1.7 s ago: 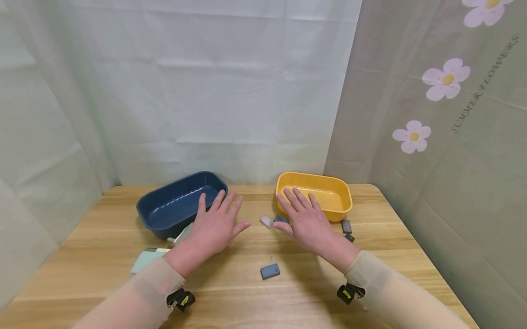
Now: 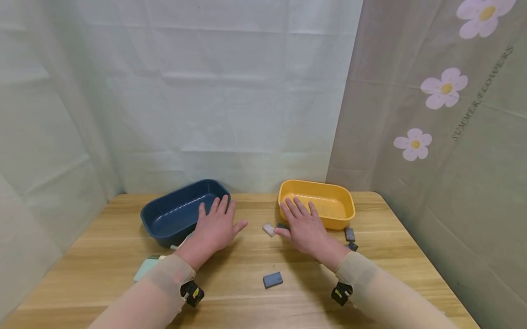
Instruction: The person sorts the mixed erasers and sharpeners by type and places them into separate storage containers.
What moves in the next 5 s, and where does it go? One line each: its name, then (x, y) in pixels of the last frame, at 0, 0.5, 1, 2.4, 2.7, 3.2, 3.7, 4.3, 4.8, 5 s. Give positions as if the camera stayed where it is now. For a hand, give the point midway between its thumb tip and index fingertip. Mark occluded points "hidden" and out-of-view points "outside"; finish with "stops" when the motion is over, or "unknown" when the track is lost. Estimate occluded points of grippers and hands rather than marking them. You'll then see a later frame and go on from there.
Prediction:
dark blue plastic tub: (184, 211) (184, 211) (187, 211) (202, 207) (206, 207) (211, 206) (216, 205) (222, 203) (226, 202) (227, 202)
left hand: (230, 212) (231, 212) (233, 213) (248, 219) (250, 222) unknown

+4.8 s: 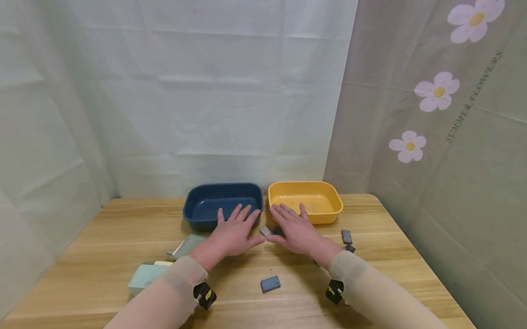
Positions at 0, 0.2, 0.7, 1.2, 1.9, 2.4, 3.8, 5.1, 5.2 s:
grey-green crank pencil sharpener: (189, 247) (189, 247) (189, 247) (189, 247) (189, 247) (189, 247) (194, 260) (199, 252) (198, 253)

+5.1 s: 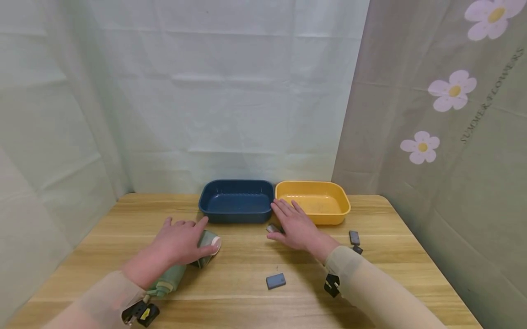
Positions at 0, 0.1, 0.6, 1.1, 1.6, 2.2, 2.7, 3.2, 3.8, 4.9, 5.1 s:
grey-green crank pencil sharpener: (206, 248) (206, 248) (206, 247) (209, 247) (216, 245) (225, 249) (229, 249) (229, 249) (230, 248) (235, 222) (236, 217)
left hand: (202, 234) (201, 235) (198, 238) (200, 243) (209, 243) (216, 249) (221, 249) (222, 249) (223, 245) (227, 220) (228, 215)

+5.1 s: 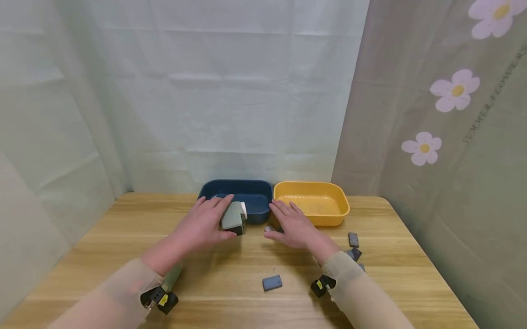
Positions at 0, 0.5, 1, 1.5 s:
grey-green crank pencil sharpener: (233, 218) (235, 203) (236, 196) (239, 191)
left hand: (224, 216) (226, 201) (227, 194) (230, 188)

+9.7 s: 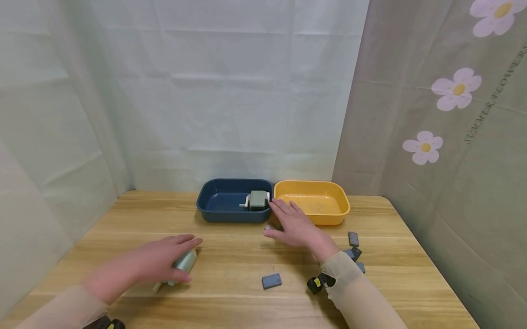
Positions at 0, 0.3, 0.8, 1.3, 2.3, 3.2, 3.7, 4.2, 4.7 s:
mint and cream crank pencil sharpener: (181, 265) (189, 262) (202, 256) (209, 251) (213, 251) (213, 246) (214, 244) (215, 243) (213, 234)
left hand: (188, 260) (196, 258) (208, 253) (213, 250) (210, 248) (211, 243) (211, 243) (212, 240) (210, 231)

